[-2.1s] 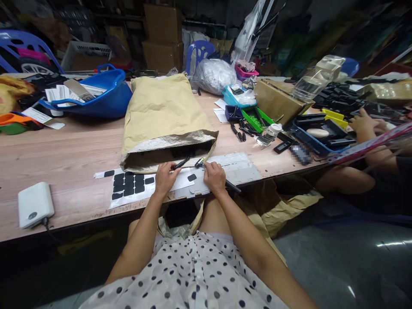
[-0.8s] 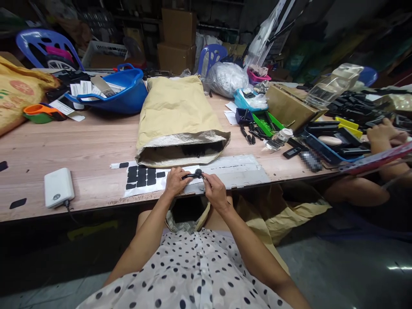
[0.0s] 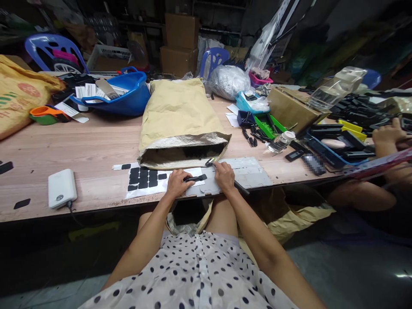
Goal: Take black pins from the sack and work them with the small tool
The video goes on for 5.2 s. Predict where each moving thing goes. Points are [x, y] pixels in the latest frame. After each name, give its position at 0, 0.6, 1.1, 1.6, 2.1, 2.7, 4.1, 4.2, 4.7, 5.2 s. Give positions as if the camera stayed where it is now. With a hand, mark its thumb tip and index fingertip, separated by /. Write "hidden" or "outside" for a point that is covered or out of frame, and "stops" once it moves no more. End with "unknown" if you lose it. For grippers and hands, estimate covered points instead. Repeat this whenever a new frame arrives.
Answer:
small hammer with black handle: [226, 175] [225, 176] [224, 175] [224, 176] [224, 176] [218, 172] [226, 179] stops
black pin: [193, 179] [200, 202] hidden hidden hidden hidden hidden hidden hidden hidden
black pin: hidden hidden hidden hidden [186, 168] [193, 179] [193, 180] [193, 180] [191, 178] hidden
left hand: [192, 181]/[193, 178] [197, 203]/[199, 202] [195, 213]/[194, 214] [187, 154]/[185, 156] [185, 170]/[185, 168] [191, 181]/[192, 179] [192, 182]/[193, 180] [193, 182]/[193, 180] [192, 180]/[192, 180] [189, 216]/[192, 214]

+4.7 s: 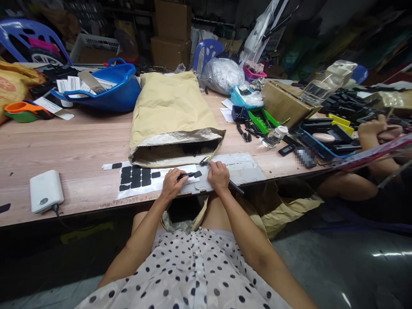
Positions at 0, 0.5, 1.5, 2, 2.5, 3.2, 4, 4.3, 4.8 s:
small hammer with black handle: [220, 175] [220, 175] [219, 176] [220, 175] [204, 178] [208, 169] [220, 171] stops
black pin: hidden hidden [185, 164] [187, 173] [188, 174] [188, 174] [190, 184] [189, 209] hidden
left hand: [186, 177]/[187, 177] [185, 214]/[187, 212] [184, 168]/[183, 166] [185, 176]/[186, 172] [186, 175]/[189, 172] [187, 177]/[188, 172] [186, 189]/[188, 186] [185, 213]/[188, 211] [198, 158]/[198, 158]
right hand: [211, 168]/[207, 162] [210, 168]/[207, 162] [210, 168]/[206, 162] [211, 167]/[206, 161] [201, 176]/[194, 171] [207, 167]/[200, 161] [211, 165]/[207, 160] stops

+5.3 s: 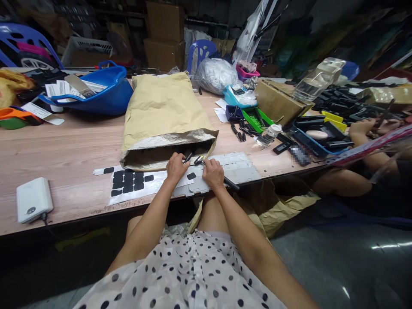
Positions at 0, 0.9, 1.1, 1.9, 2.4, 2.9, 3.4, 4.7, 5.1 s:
small hammer with black handle: [216, 173] [204, 173] [199, 178] [216, 174] [217, 174] [217, 174] [216, 174] [216, 174] [204, 172]
black pin: [187, 158] [183, 175] [183, 175] [184, 175] [183, 175] [189, 205] hidden hidden hidden
left hand: [186, 163]/[185, 161] [183, 176]/[185, 173] [184, 176]/[185, 173] [184, 178]/[185, 173] [183, 177]/[184, 175] [186, 206]/[188, 204] [190, 177]/[190, 176] [181, 178]/[182, 175] [182, 178]/[183, 174]
right hand: [205, 166]/[202, 161] [201, 171]/[194, 165] [197, 176]/[190, 171] [206, 166]/[200, 161] [207, 167]/[203, 162] [206, 167]/[203, 161] [206, 167]/[203, 161] [206, 167]/[202, 162] [202, 170]/[196, 164]

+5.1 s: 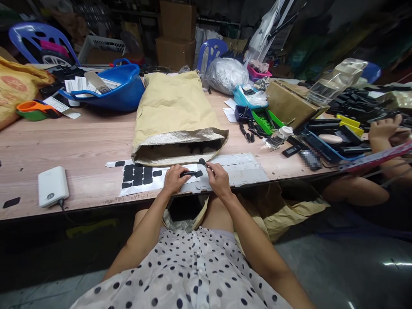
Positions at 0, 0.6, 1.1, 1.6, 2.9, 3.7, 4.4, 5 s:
small hammer with black handle: [210, 171] [199, 178] [223, 175] [222, 174] [220, 174] [213, 171] [206, 174] [222, 173]
left hand: [188, 175]/[189, 172] [189, 176]/[189, 174] [189, 176]/[191, 173] [188, 174]/[189, 174] [187, 153]/[186, 154] [189, 174]/[190, 170] stops
right hand: [209, 169]/[202, 163] [197, 176]/[191, 171] [213, 166]/[209, 161] [212, 167]/[209, 162] [209, 168]/[207, 163] [210, 167]/[205, 162] [203, 172]/[196, 167] [212, 165]/[207, 161]

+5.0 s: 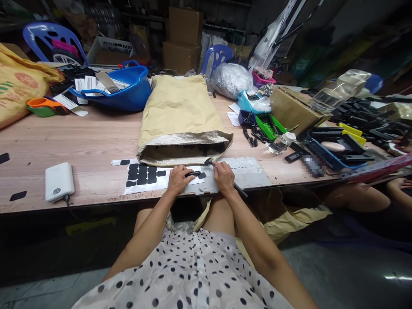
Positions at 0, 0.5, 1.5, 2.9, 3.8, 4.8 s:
small hammer with black handle: [225, 176] [225, 176] [223, 177] [202, 178] [223, 176] [221, 176]
black pin: [192, 173] [199, 199] hidden hidden hidden hidden
black pin: hidden hidden hidden [189, 173] [196, 187] hidden
left hand: [193, 176]/[194, 172] [195, 200]/[197, 197] [199, 155]/[199, 155] [190, 174]/[192, 171] [193, 190]/[196, 187] [204, 152]/[202, 153]
right hand: [215, 167]/[210, 163] [215, 168]/[212, 163] [213, 168]/[210, 163] [200, 176]/[195, 171] [214, 168]/[211, 163] [211, 169]/[209, 163]

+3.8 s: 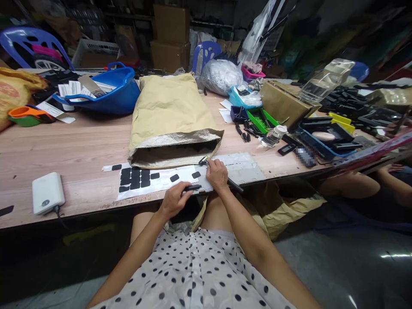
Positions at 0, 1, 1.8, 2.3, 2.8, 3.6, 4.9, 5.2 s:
small hammer with black handle: [219, 174] [216, 174] [219, 174] [203, 176] [203, 173] [220, 172] stops
black pin: hidden hidden [188, 172] [186, 173] [188, 173] [193, 194] hidden hidden
left hand: [189, 191]/[191, 187] [198, 152]/[196, 152] [184, 174]/[185, 172] [185, 175]/[187, 172] [186, 175]/[187, 172] [190, 196]/[191, 196] [177, 151]/[176, 152] [184, 169]/[184, 167]
right hand: [209, 167]/[206, 161] [206, 167]/[204, 162] [209, 166]/[205, 161] [200, 173]/[194, 168] [200, 170]/[194, 165] [210, 165]/[207, 160] stops

